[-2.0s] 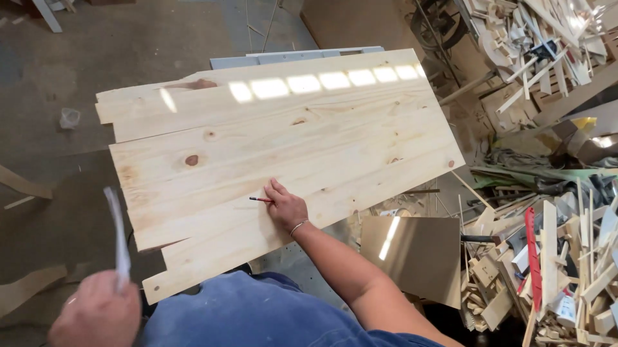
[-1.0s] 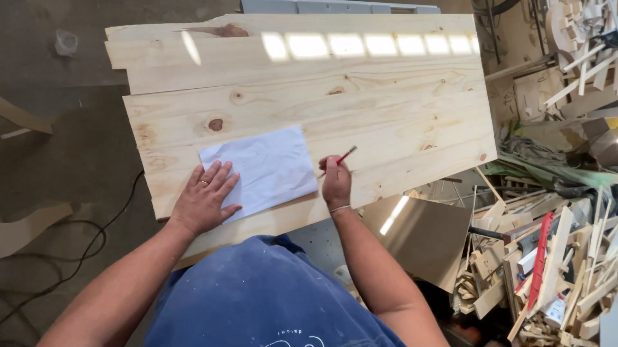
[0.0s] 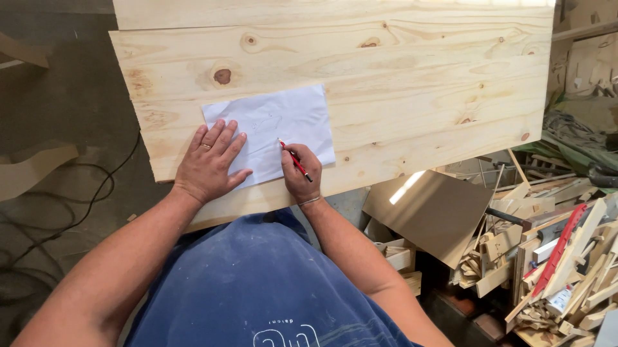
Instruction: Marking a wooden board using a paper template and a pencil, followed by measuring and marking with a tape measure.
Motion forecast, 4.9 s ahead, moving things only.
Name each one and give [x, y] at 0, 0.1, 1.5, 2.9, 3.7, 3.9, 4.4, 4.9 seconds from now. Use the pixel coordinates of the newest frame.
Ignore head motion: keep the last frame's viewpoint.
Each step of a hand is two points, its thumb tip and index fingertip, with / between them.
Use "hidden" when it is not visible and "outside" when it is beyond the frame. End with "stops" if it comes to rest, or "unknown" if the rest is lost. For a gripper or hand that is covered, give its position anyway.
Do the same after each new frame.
red and black pencil: [296, 162] [296, 163] [292, 176] [310, 141] [308, 144] [309, 145] [312, 138] [316, 131]
right hand: [287, 150]/[285, 148] [286, 150]/[285, 148] [278, 169]/[276, 168] [296, 140]/[292, 137] [294, 141]/[290, 140] [296, 141]/[291, 142] [300, 139]/[298, 143] [304, 131]/[302, 140]

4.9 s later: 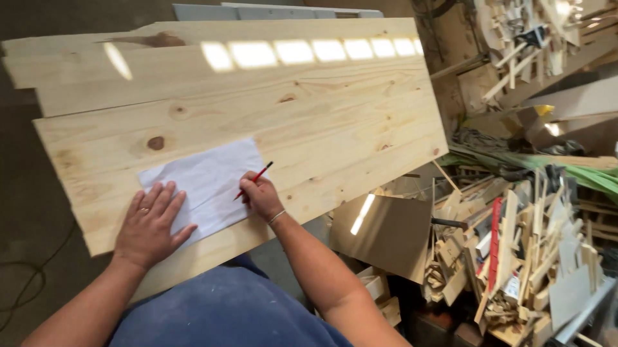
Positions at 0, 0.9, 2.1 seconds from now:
left hand: [194, 226]/[183, 193] [113, 320]/[123, 314] [163, 204]/[150, 204]

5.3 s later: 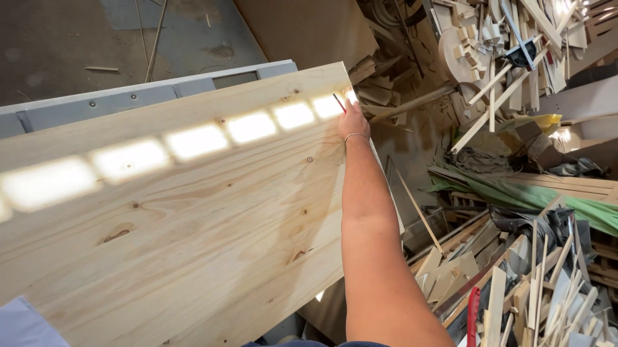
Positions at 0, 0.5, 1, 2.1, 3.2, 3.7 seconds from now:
red and black pencil: [341, 104] [314, 95] [202, 116] outside outside outside
right hand: [344, 114]/[347, 101] [318, 106]/[320, 98] [219, 125]/[217, 106] outside outside outside

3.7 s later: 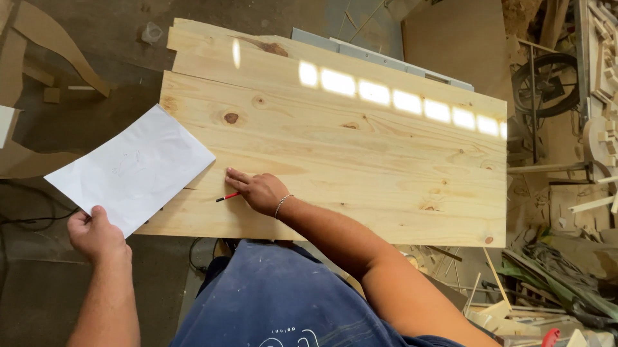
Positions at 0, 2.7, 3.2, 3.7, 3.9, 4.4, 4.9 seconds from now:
white paper template: [131, 172] hidden hidden [188, 169] [192, 165] [197, 168] [206, 167]
red and black pencil: [230, 196] [392, 238] [438, 227] [434, 161] [410, 124] [324, 71] [285, 59]
right hand: [245, 190]/[227, 179] [390, 236]/[388, 242] [439, 226]/[435, 226] [442, 164]/[440, 151] [420, 128]/[416, 115] [334, 69]/[329, 62] [303, 56]/[292, 44]

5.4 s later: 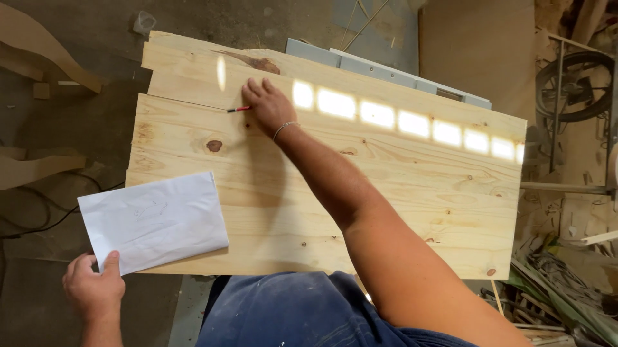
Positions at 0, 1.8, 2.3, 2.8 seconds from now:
white paper template: [154, 224] hidden hidden [218, 188]
red and black pencil: [240, 109] [390, 260] [447, 256] [462, 246]
right hand: [254, 102]/[243, 85] [383, 262]/[382, 275] [439, 256]/[431, 270] [455, 243]/[451, 266]

